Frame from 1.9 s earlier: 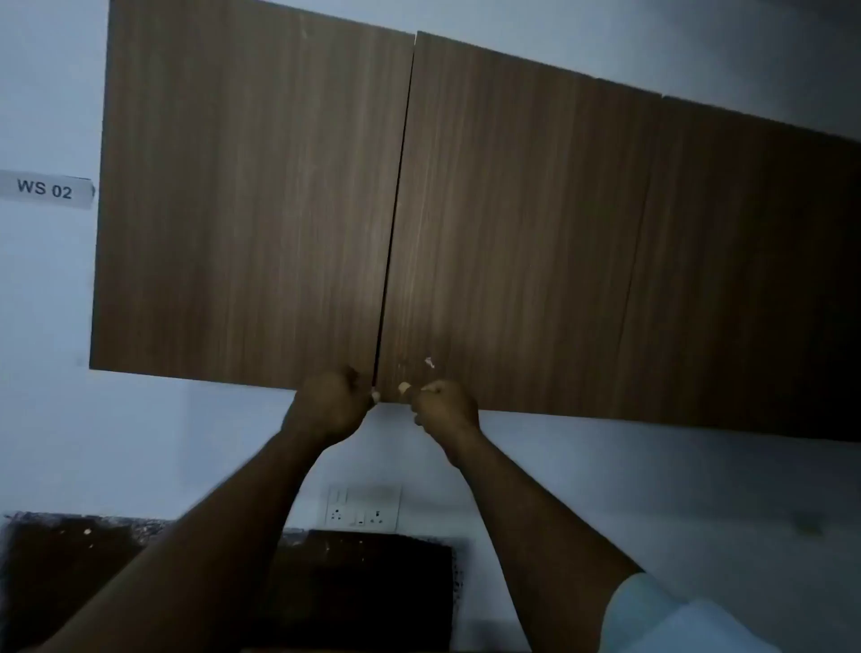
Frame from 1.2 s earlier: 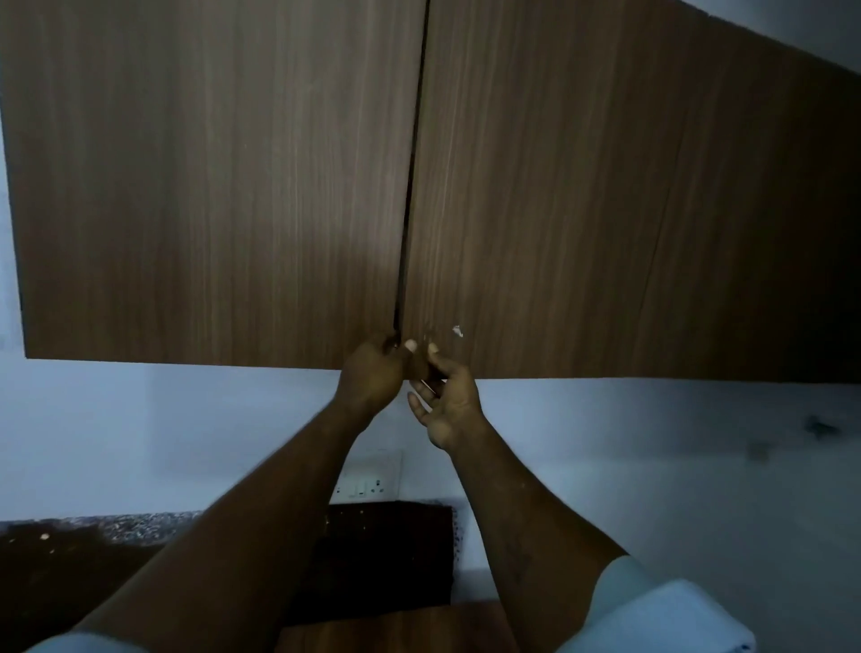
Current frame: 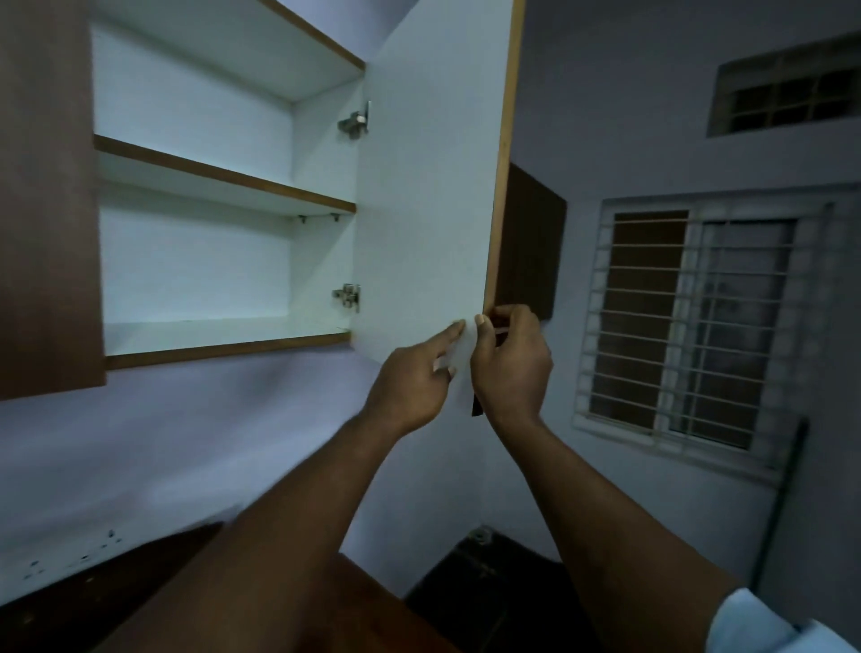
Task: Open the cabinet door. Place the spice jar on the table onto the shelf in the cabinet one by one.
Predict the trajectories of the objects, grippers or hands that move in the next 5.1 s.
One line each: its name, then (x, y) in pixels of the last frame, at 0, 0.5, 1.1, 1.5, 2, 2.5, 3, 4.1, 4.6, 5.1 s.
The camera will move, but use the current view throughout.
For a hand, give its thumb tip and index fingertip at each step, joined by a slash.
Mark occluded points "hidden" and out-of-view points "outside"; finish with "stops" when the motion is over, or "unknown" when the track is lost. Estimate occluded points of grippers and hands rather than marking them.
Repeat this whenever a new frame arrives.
wooden cabinet door with white inside: (430, 189) (472, 208) (406, 280) stops
wooden cabinet door with white inside: (47, 189) (47, 189) (47, 189) (47, 189) outside outside hidden hidden hidden hidden
left hand: (452, 364)/(458, 314) (482, 380)/(497, 331) (364, 371)/(366, 342) (130, 363)/(116, 366) (136, 367)/(91, 369) (59, 441)/(11, 443) unknown
right hand: (486, 316)/(494, 316) (542, 360)/(545, 334) (403, 345)/(400, 345) (207, 375)/(211, 372) (100, 398)/(100, 378) (3, 498)/(26, 486) unknown

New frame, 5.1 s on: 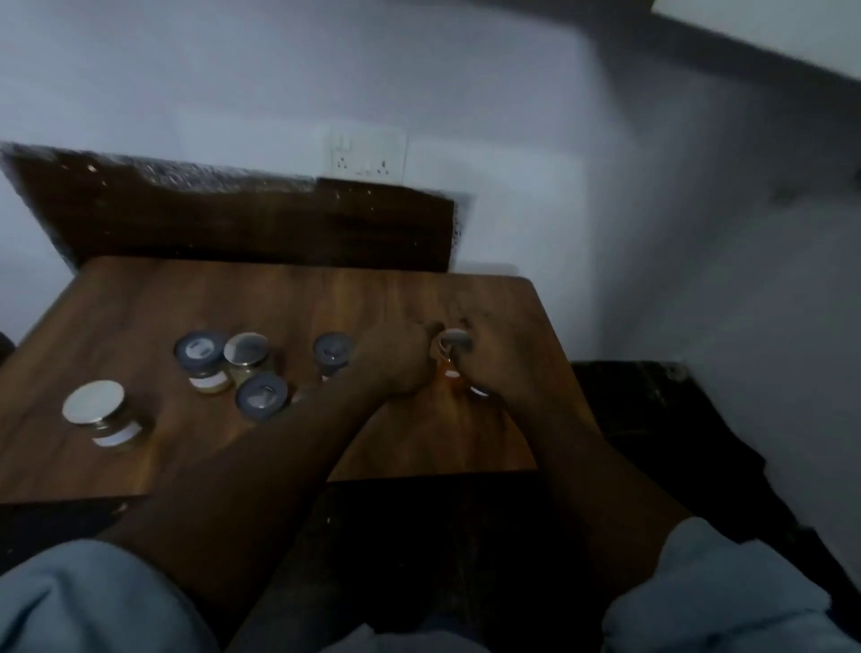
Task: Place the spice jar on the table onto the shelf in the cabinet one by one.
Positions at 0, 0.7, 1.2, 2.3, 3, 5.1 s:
silver-lidded jar with a little brown spice: (479, 385) (484, 358) (495, 342) outside outside outside
silver-lidded jar of orange powder: (453, 353) (453, 353) (453, 353) hidden hidden (476, 182)
left hand: (432, 349)/(436, 316) (479, 366)/(479, 341) (474, 344)/(479, 318) outside outside (496, 179)/(461, 148)
right hand: (461, 341)/(465, 329) (477, 368)/(487, 341) (480, 340)/(492, 322) outside outside unknown

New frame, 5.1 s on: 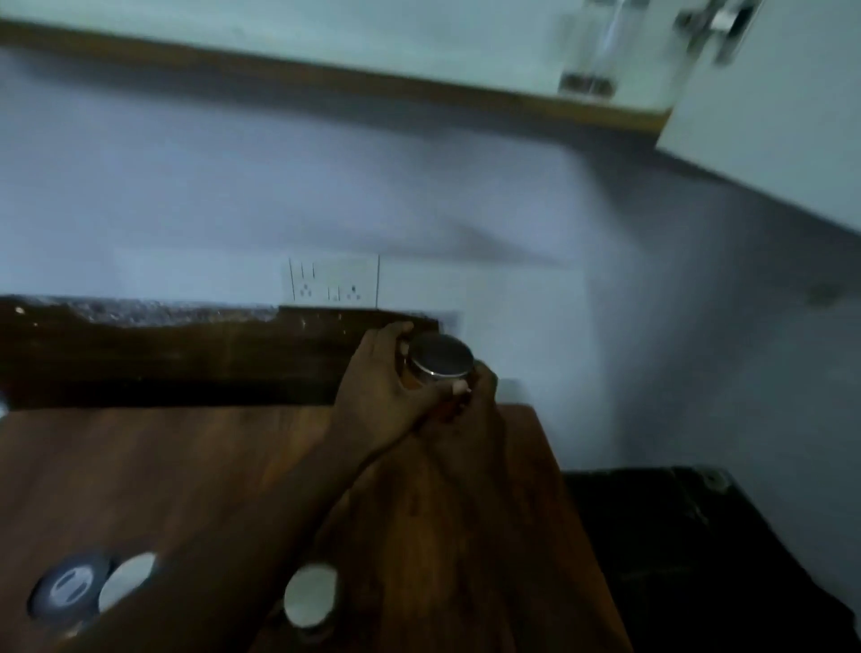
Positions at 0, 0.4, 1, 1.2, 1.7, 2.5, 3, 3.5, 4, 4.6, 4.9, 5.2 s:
silver-lidded jar of orange powder: (439, 374) (483, 169) (518, 23) (527, 30) (543, 36) stops
silver-lidded jar of bay leaves: (312, 599) (312, 599) (312, 599) (312, 599) (312, 599) (312, 599) (321, 597) (324, 507) (387, 203) outside (482, 16) (472, 12)
left hand: (461, 386)/(417, 330) (502, 167)/(478, 77) (540, 28)/outside (536, 57)/(509, 14) (522, 83)/(534, 51) (305, 506)/(305, 471) (329, 625)/(329, 561) (343, 521)/(322, 459) (374, 228)/(377, 154) outside/(447, 1) (482, 36)/(463, 32) (474, 25)/(451, 36)

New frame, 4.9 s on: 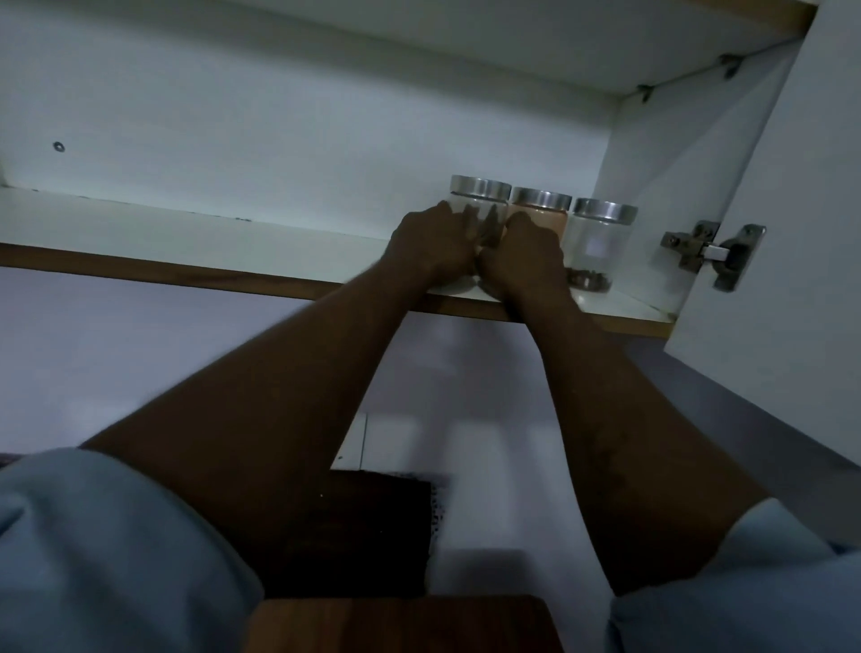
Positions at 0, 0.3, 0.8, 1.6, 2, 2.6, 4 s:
silver-lidded jar with a little black spice: outside outside outside outside outside outside (396, 207)
left hand: (477, 239)/(459, 232) (470, 232)/(448, 236) (409, 315)/(416, 297) outside outside outside/(116, 626) (402, 226)/(366, 205)
right hand: (481, 245)/(504, 234) (475, 251)/(490, 253) (428, 314)/(423, 310) outside outside outside (390, 238)/(428, 211)

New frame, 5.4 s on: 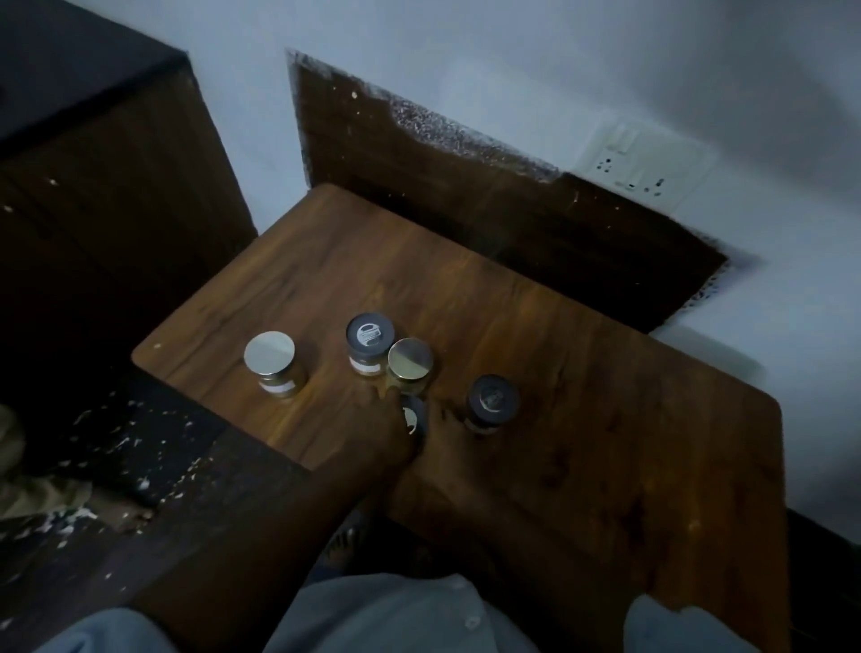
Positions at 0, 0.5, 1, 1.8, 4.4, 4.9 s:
gray-lidded jar of tan powder: (412, 417) (425, 405) (564, 224) outside hidden hidden
silver-lidded jar of green cardamom: (409, 365) (409, 365) (409, 365) hidden (401, 358) (448, 286)

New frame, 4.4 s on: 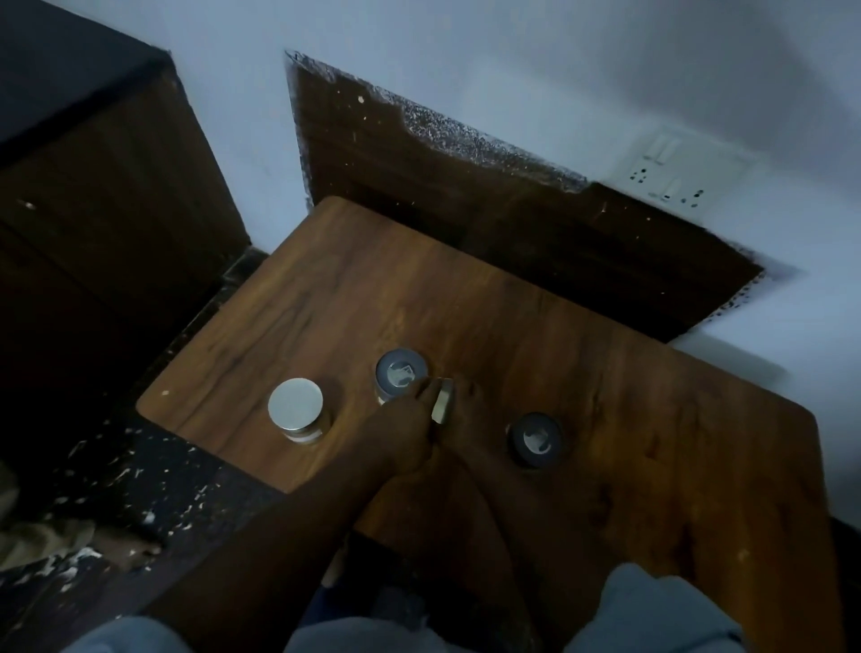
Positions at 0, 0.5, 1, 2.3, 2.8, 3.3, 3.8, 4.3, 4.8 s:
silver-lidded jar of green cardamom: (441, 403) (517, 346) outside outside outside stops
silver-lidded jar of brown whole spice: (299, 411) (299, 411) (299, 411) (299, 411) (299, 411) (299, 411) (307, 396) (376, 347) outside
left hand: (433, 434)/(439, 374) (484, 379)/(512, 325) outside outside outside (399, 352)/(406, 342) (327, 422)/(324, 377) (381, 370)/(396, 309) outside
right hand: (429, 418)/(455, 382) (517, 378)/(545, 303) outside outside outside (412, 348)/(415, 351) (350, 427)/(358, 401) (371, 387)/(372, 338) outside

